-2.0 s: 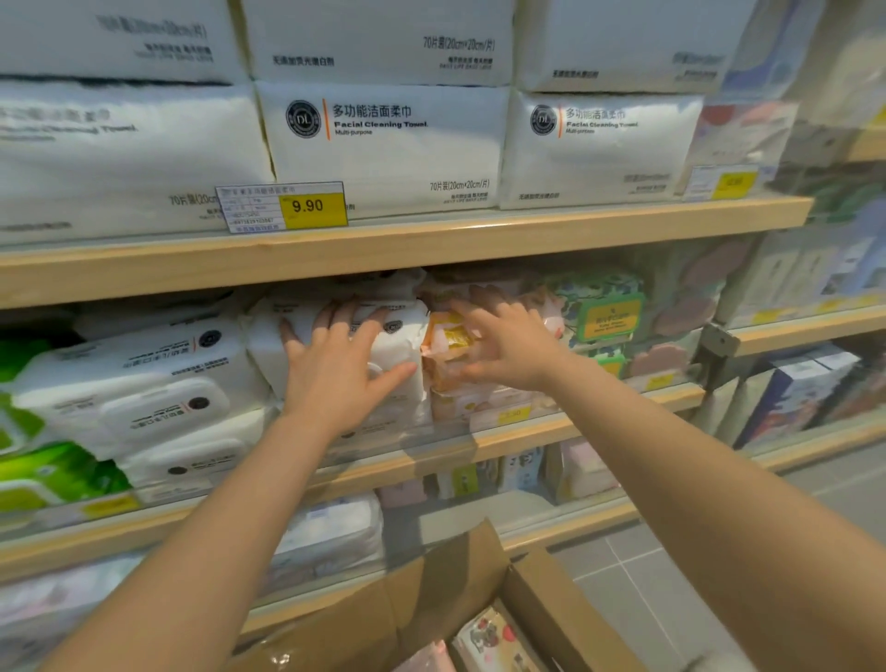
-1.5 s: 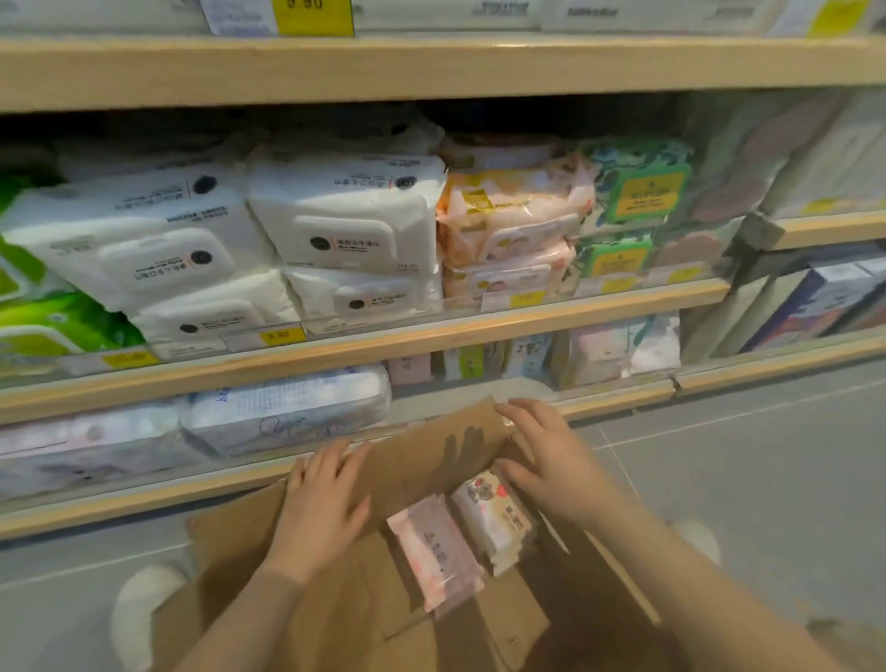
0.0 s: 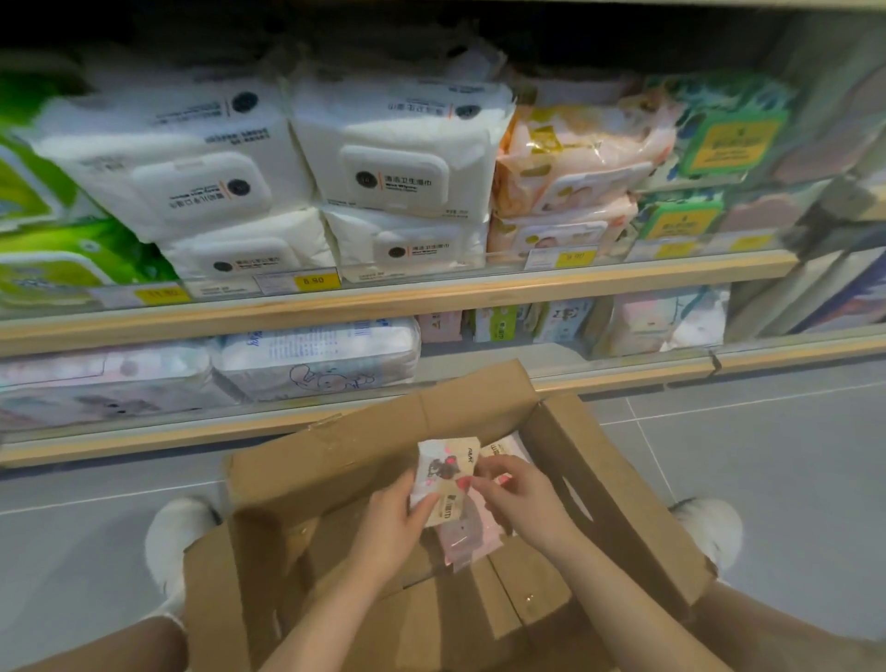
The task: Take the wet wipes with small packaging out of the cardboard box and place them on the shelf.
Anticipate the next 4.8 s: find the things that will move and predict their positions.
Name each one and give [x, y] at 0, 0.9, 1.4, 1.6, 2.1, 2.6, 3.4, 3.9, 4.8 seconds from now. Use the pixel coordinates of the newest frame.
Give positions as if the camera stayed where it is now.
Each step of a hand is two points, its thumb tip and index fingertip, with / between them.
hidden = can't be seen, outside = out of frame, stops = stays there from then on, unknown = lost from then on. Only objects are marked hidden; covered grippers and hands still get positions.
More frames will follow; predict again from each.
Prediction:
small beige cartoon wipes pack: [446, 479] [436, 479] [465, 391] [452, 399] [447, 391] [490, 379] [596, 357] [561, 323] [566, 324]
small beige cartoon wipes pack: [507, 452] [506, 476] [557, 354] [539, 335] [497, 326] stops
left hand: [437, 494]/[433, 487] [426, 494]/[426, 479] [453, 399]/[447, 394] [446, 405]/[436, 392] [438, 402]/[419, 392] [478, 385]/[470, 390] [573, 372]/[569, 355] [512, 419]/[519, 390] [498, 499]/[499, 454]
right hand: [474, 479]/[475, 475] [531, 476]/[533, 468] [580, 361]/[581, 360] [562, 341]/[562, 341] [516, 334]/[511, 332] [526, 358]/[526, 349] [603, 374]/[594, 367] [580, 329]/[571, 333] [585, 461]/[587, 435]

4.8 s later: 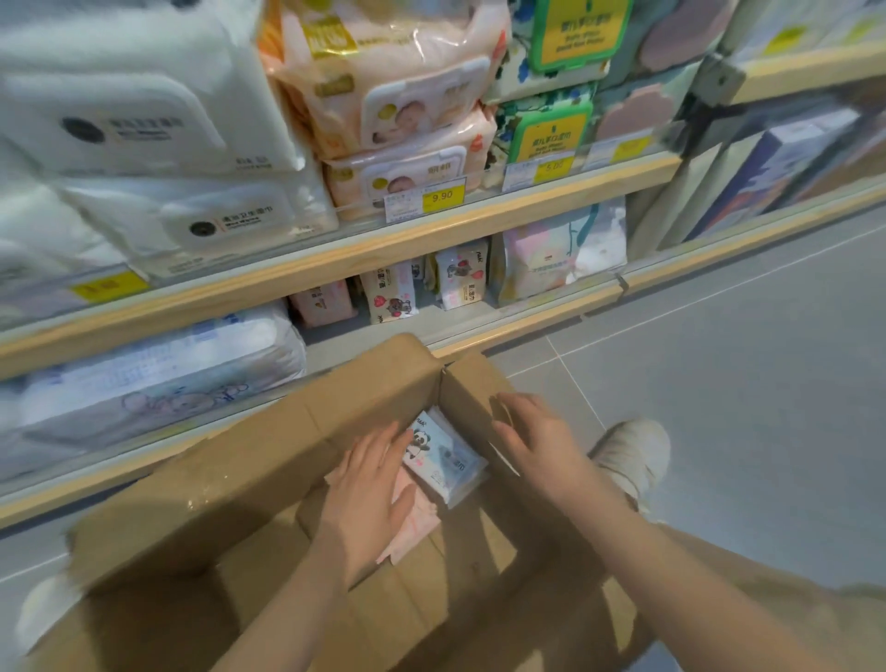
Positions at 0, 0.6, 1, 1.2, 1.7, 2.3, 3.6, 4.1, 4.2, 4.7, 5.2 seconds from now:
small blue panda wipes pack: [443, 456] [443, 456] [440, 451] [392, 489] [357, 528] [358, 496] [360, 405] [402, 374] [421, 370] [494, 300] [464, 281]
small beige cartoon wipes pack: hidden hidden hidden [437, 451] [428, 447] [419, 450] [393, 297] stops
left hand: [411, 485]/[406, 435] [447, 474]/[403, 430] [418, 453]/[413, 427] [375, 490]/[375, 463] [333, 532]/[333, 499] [338, 497]/[339, 468] [337, 386]/[334, 373] [384, 360]/[383, 345] [404, 353]/[402, 337] [426, 406]/[400, 342] [399, 402]/[404, 377]
right hand: [495, 422]/[495, 393] [507, 439]/[497, 410] [505, 437]/[495, 406] [505, 440]/[498, 410] [448, 478]/[452, 441] [440, 448]/[449, 441] [416, 300]/[421, 293] [430, 382]/[431, 382] [452, 371]/[450, 370] [517, 310]/[510, 304] [489, 288]/[481, 289]

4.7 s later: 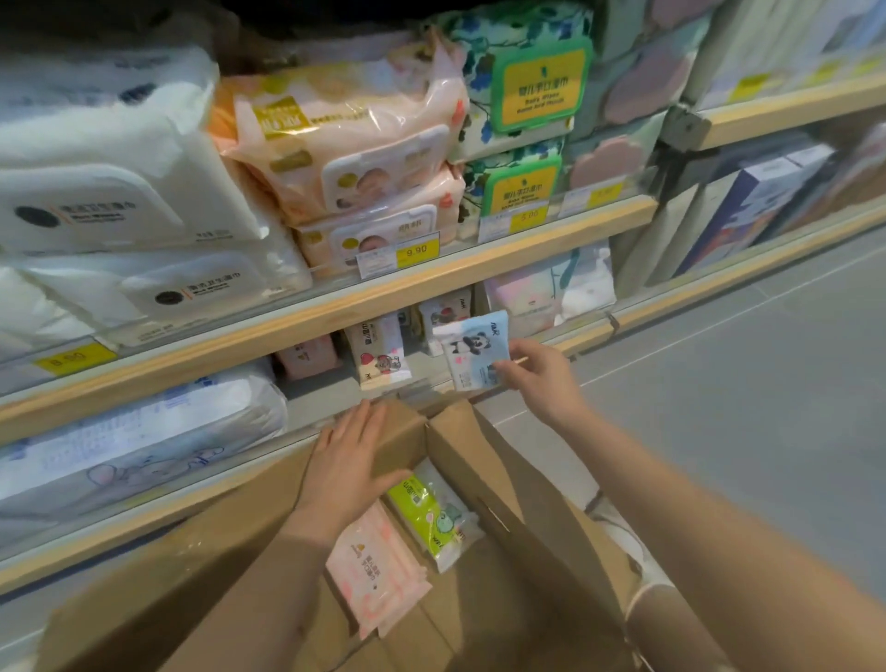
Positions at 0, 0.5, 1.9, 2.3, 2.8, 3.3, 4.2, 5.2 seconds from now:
small blue panda wipes pack: [475, 351] [448, 327] stops
small green dinosaur wipes pack: [431, 514] [431, 514] [440, 512] [420, 534] [376, 564] [289, 512] [297, 508] [291, 489]
small beige cartoon wipes pack: hidden hidden hidden hidden hidden [414, 520] [407, 508] [381, 355]
left hand: [409, 464]/[382, 396] [382, 459]/[387, 431] [458, 563]/[423, 493] [434, 592]/[404, 496] [395, 602]/[324, 502] [275, 511]/[266, 494] [284, 500]/[281, 499] [282, 479]/[280, 480]
right hand: [499, 360]/[492, 354] [475, 334]/[467, 334] [504, 510]/[498, 477] [502, 508]/[504, 475] [409, 554]/[405, 586] [424, 534]/[427, 510] [425, 505]/[427, 496] [396, 349]/[399, 354]

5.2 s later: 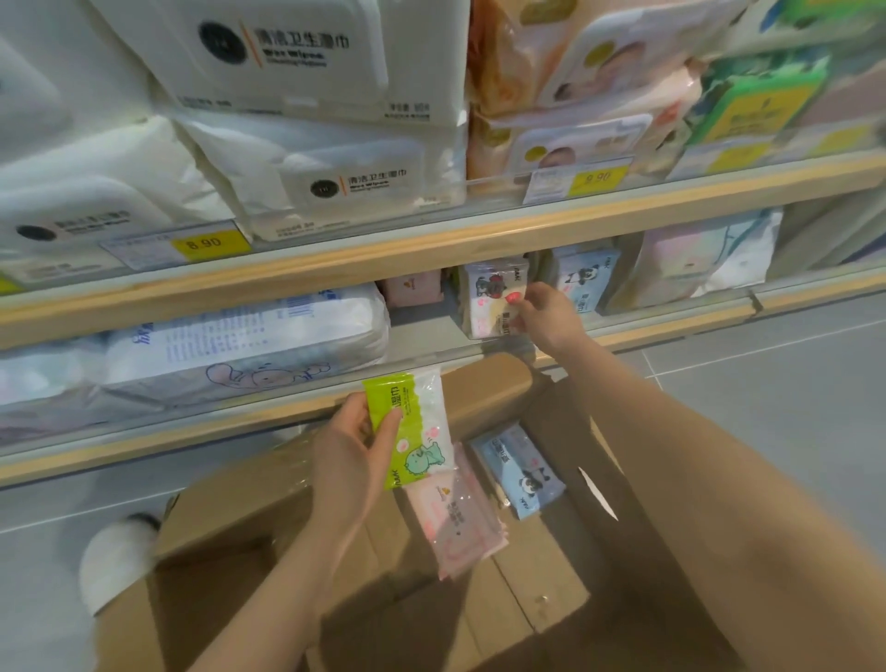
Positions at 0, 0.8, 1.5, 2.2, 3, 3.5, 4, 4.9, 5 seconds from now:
small green dinosaur wipes pack: [410, 425] [616, 311] [586, 290] stops
small blue panda wipes pack: [519, 470] [519, 470] [519, 470] [511, 465] [507, 458] [511, 465] [460, 461] [390, 466] [390, 464]
left hand: [397, 412]/[398, 413] [531, 411]/[512, 346] [484, 423]/[493, 377] [392, 475]/[392, 411] [388, 477]/[380, 420] [389, 476]/[381, 419] [442, 478]/[432, 480] [376, 473]/[373, 442] [376, 471]/[372, 442]
right hand: [515, 294]/[515, 300] [642, 317]/[635, 316] [616, 294]/[603, 298] [532, 491]/[526, 467] [524, 496]/[529, 451] [522, 497]/[526, 467] [470, 537]/[481, 487] [510, 492]/[515, 481] [509, 488]/[516, 481]

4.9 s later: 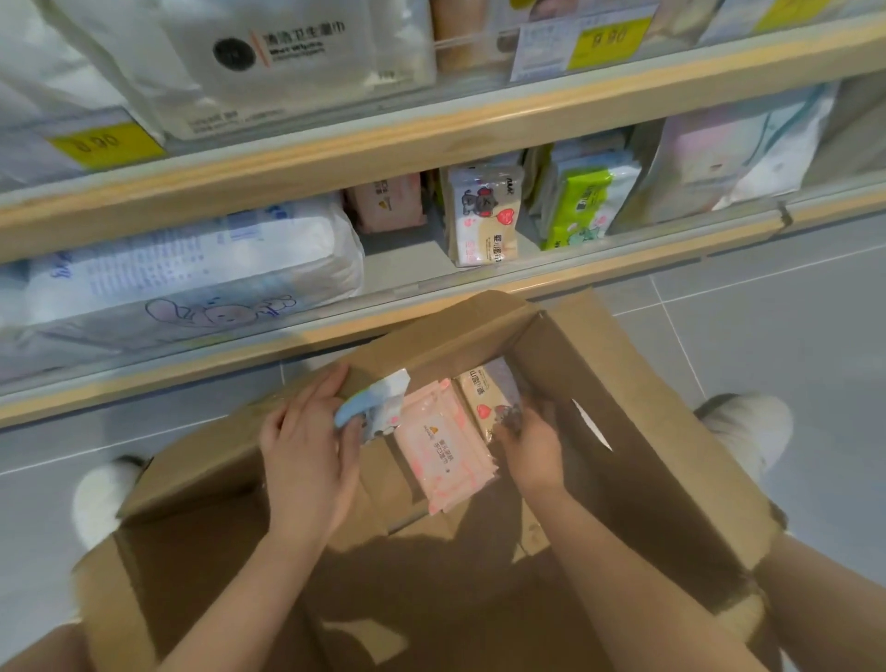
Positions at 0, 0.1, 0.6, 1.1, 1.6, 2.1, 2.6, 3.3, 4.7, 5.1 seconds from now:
small blue panda wipes pack: [374, 405] [373, 404] [374, 406] [387, 394] [390, 390] [388, 388] [575, 254] [592, 208] stops
small beige cartoon wipes pack: [491, 396] [492, 396] [530, 406] [550, 246] [479, 216] [490, 220] stops
small pink wipes pack: [444, 445] [444, 445] [444, 445] [444, 445] [444, 445] [444, 445] [444, 445] [444, 445] [433, 443] [426, 453]
left hand: [352, 414]/[348, 381] [350, 412]/[347, 381] [353, 408]/[341, 369] [370, 373]/[357, 371] [373, 384]/[366, 375] [376, 372]/[369, 366] [546, 265]/[522, 213] [476, 347]/[486, 306] [313, 491]/[292, 407] [320, 497]/[292, 414]
right hand: [502, 427]/[508, 416] [501, 423]/[509, 416] [539, 439]/[531, 413] [565, 283]/[565, 258] [509, 220]/[508, 216] [520, 234]/[531, 215] [606, 257]/[615, 262] [630, 219]/[617, 229] [447, 459]/[464, 437] [448, 469]/[456, 450]

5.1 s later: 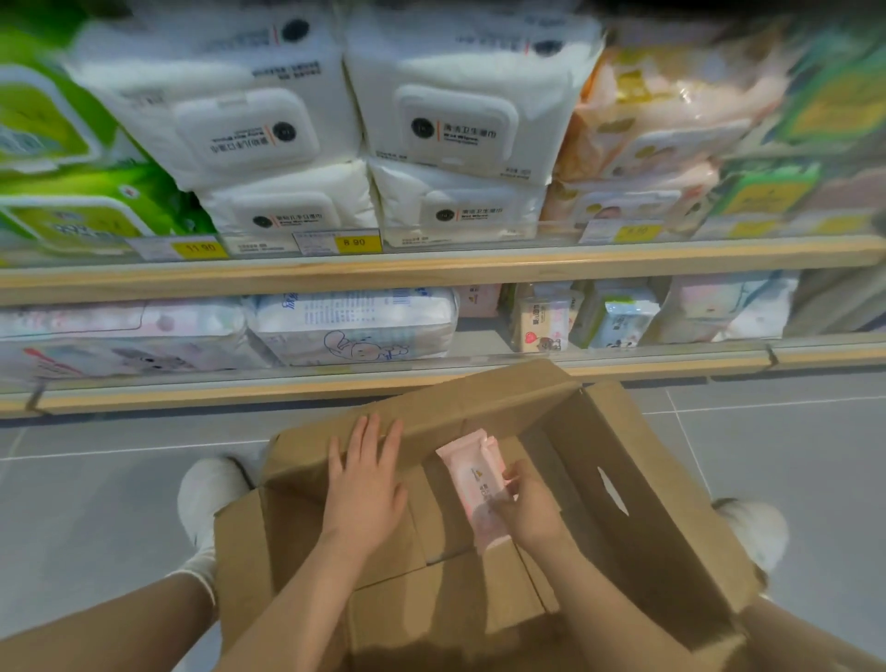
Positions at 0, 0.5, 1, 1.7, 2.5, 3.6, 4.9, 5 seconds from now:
small pink wipes pack: [478, 486] [444, 503] [384, 528] [398, 517] [409, 404] [491, 353] [477, 322] [477, 322]
small pink wipes pack: hidden [493, 526] [481, 495] [494, 487] [504, 312] [482, 302] hidden hidden
left hand: [398, 499]/[391, 429] [424, 489]/[426, 471] [366, 520]/[367, 512] [383, 510]/[384, 502] [392, 392]/[384, 392] [443, 397]/[428, 362] [421, 559]/[438, 502] [409, 552]/[426, 495]
right hand: [496, 499]/[505, 483] [468, 534]/[467, 510] [484, 508]/[493, 490] [500, 499]/[509, 490] [521, 315]/[520, 312] [511, 360]/[507, 352] [535, 482]/[528, 477] [536, 493]/[532, 488]

